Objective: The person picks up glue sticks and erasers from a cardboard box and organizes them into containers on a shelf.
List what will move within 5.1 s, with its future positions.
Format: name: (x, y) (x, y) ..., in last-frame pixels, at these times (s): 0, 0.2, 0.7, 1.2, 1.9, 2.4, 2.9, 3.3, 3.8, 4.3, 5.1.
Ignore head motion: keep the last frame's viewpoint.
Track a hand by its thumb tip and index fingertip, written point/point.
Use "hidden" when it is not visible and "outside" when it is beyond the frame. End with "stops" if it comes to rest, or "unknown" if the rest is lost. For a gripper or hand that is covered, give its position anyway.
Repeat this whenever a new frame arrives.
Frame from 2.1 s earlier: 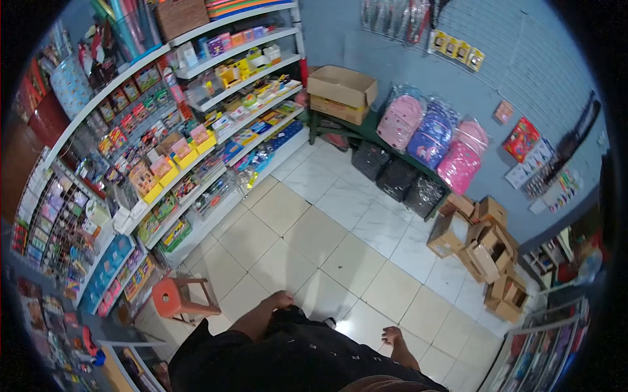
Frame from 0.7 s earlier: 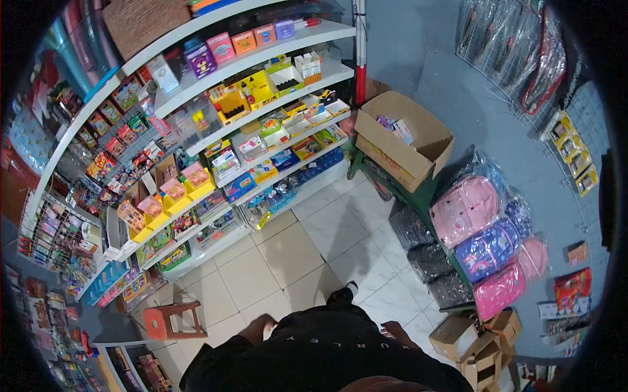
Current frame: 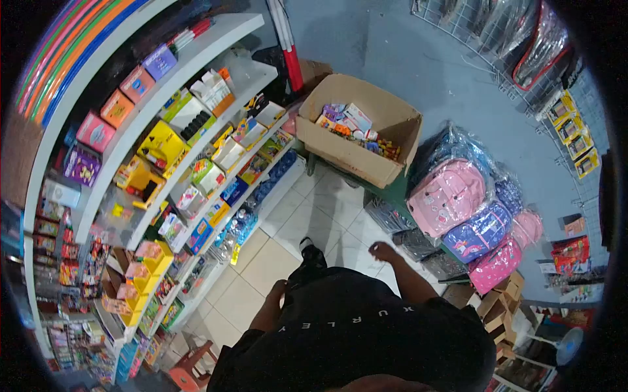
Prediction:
white and green glue stick: hidden hidden hidden hidden hidden hidden hidden hidden (350, 121) (308, 91) (221, 229)
orange glue stick: hidden hidden hidden hidden hidden hidden hidden hidden (358, 126) (321, 92) (255, 167)
left hand: (291, 287)/(290, 286) (275, 261)/(276, 259) (268, 234)/(270, 236) (280, 229)/(280, 231) (299, 237)/(297, 239) (306, 242)/(305, 246) (308, 240)/(307, 245) (311, 248)/(311, 252) (303, 225)/(301, 228) (281, 174)/(280, 175) (209, 224)/(220, 220)
right hand: (367, 251)/(370, 252) (356, 246)/(361, 246) (323, 179)/(324, 178) (364, 133)/(362, 136) (357, 159)/(355, 157) (358, 163)/(357, 157) (350, 156)/(351, 149) (351, 164)/(354, 156) (349, 129)/(353, 125) (310, 107)/(312, 96) (242, 156)/(239, 162)

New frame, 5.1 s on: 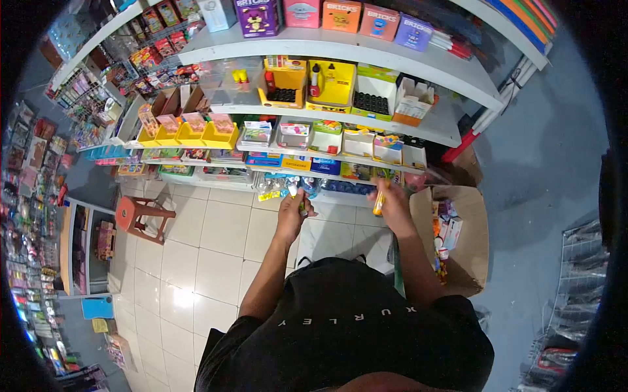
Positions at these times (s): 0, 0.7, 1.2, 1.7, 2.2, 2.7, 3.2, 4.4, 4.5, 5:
white and green glue stick: (301, 203) (301, 213) (307, 206) (349, 157) (373, 121) (365, 81) hidden hidden hidden hidden
orange glue stick: (379, 202) (318, 209) (323, 189) (327, 173) (334, 169) (305, 175) (296, 173) (290, 123) (288, 119) (307, 127)
left hand: (298, 189)/(308, 196) (295, 202)/(312, 211) (312, 212)/(313, 212) (334, 186)/(330, 181) (337, 180)/(333, 177) (309, 184)/(306, 182) (299, 181)/(297, 180) (290, 139)/(290, 124) (289, 134)/(285, 119) (296, 135)/(295, 113)
right hand: (382, 183)/(374, 181) (323, 203)/(324, 195) (311, 204)/(310, 202) (360, 151)/(360, 152) (388, 119)/(388, 120) (366, 76)/(370, 75) (360, 75)/(363, 69) (363, 82)/(362, 76) (358, 90)/(360, 85) (309, 126)/(309, 118)

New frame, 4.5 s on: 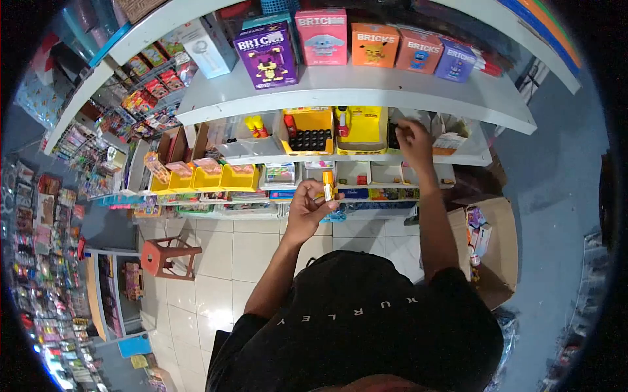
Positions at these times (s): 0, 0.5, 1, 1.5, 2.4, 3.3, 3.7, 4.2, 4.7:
orange glue stick: (329, 185) (350, 191) (320, 184) (284, 200) (294, 122) hidden hidden hidden (278, 125)
left hand: (332, 203)/(325, 186) (340, 203)/(333, 173) (307, 198)/(313, 185) (280, 217)/(284, 205) (284, 201)/(283, 185) (315, 183)/(311, 156) (315, 183)/(311, 157) (315, 183)/(313, 159) (316, 186)/(316, 161)
right hand: (395, 131)/(395, 124) (353, 191)/(349, 179) (335, 171)/(329, 168) (301, 184)/(304, 179) (305, 117)/(311, 110) (283, 126)/(285, 123) (287, 125)/(286, 123) (289, 126)/(289, 127) (295, 152)/(294, 144)

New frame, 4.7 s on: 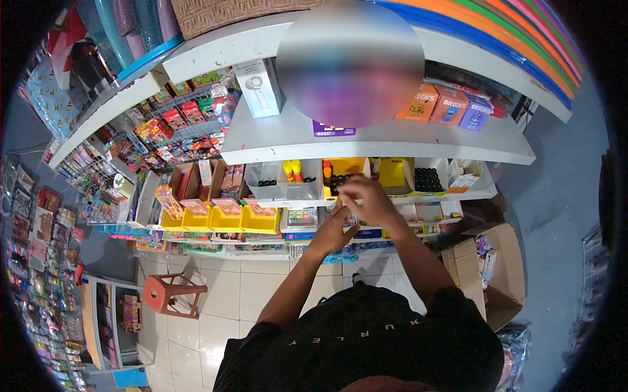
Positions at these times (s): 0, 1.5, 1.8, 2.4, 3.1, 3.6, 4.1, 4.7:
left hand: (356, 229)/(356, 206) (470, 289)/(471, 281) (483, 287)/(483, 281) (479, 285)/(476, 280) (451, 305)/(445, 302) (450, 309)/(443, 306) (449, 309)/(443, 304) (449, 315)/(443, 310)
right hand: (344, 198)/(343, 191) (478, 285)/(477, 283) (487, 280)/(486, 277) (469, 307)/(468, 309) (461, 286)/(463, 283) (458, 287)/(463, 281) (470, 297)/(465, 299) (453, 301)/(455, 298)

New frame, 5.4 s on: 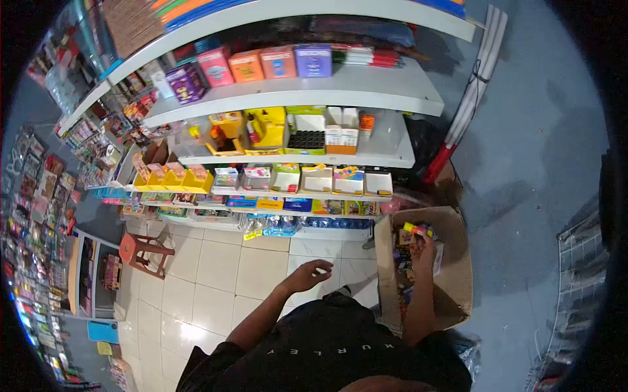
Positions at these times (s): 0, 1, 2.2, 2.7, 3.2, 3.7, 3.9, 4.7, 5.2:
yellow and red glue stick: (416, 230) (201, 291) (247, 226) (252, 211) (236, 199) (241, 202) (245, 201) (263, 219) (261, 223)
small orange eraser: hidden (228, 299) hidden (280, 209) (268, 196) (267, 197) (282, 211) (342, 186) (337, 191)
small blue and white eraser: hidden (249, 299) hidden hidden (283, 205) hidden hidden hidden hidden
small green eraser: hidden (244, 299) (261, 231) (262, 217) (244, 206) (249, 209) (254, 207) (278, 220) (276, 222)
left hand: (329, 275)/(331, 267) (198, 285)/(207, 283) (264, 234)/(256, 231) (266, 220)/(259, 215) (249, 211)/(242, 204) (250, 214)/(245, 208) (256, 213)/(249, 206) (280, 225)/(270, 222) (277, 227)/(269, 225)
right hand: (423, 233)/(419, 238) (243, 275)/(230, 278) (268, 235)/(267, 224) (281, 217)/(281, 208) (266, 205)/(274, 195) (274, 203)/(279, 199) (287, 214)/(290, 213) (343, 185)/(346, 184) (337, 187)/(339, 182)

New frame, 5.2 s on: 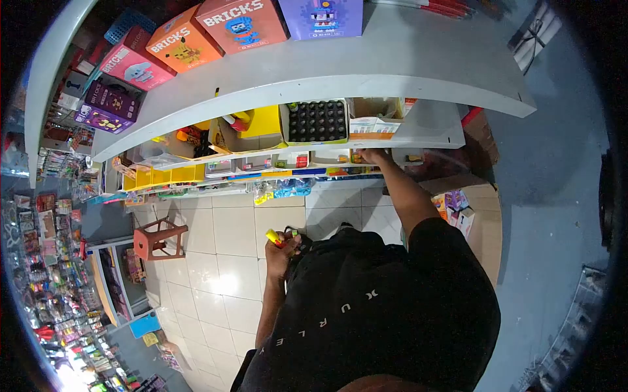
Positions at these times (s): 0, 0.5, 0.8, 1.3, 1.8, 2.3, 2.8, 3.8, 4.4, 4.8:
yellow and red glue stick: (275, 238) (281, 230) (276, 213) (293, 218) (262, 241) (203, 227) (188, 234) (176, 220) (236, 223) (245, 220)
small blue and white eraser: hidden hidden (352, 168) (363, 191) (316, 177) (280, 166) (252, 159) hidden hidden hidden
small green eraser: (292, 233) (299, 225) (296, 210) (312, 219) (278, 241) (215, 226) (198, 232) (188, 214) hidden hidden
left hand: (295, 240)/(285, 239) (304, 231)/(291, 231) (301, 217)/(287, 215) (316, 227)/(302, 223) (281, 246)/(270, 244) (219, 230)/(211, 229) (201, 236)/(194, 236) (193, 219)/(181, 220) (246, 239)/(241, 227) (261, 234)/(250, 228)
right hand: (355, 150)/(358, 142) (362, 161)/(363, 157) (350, 172)/(350, 160) (357, 197)/(359, 189) (370, 248)/(373, 248) (271, 182)/(275, 183) (251, 163)/(254, 158) (220, 204)/(222, 191) (304, 235)/(310, 228) (358, 268)/(362, 268)

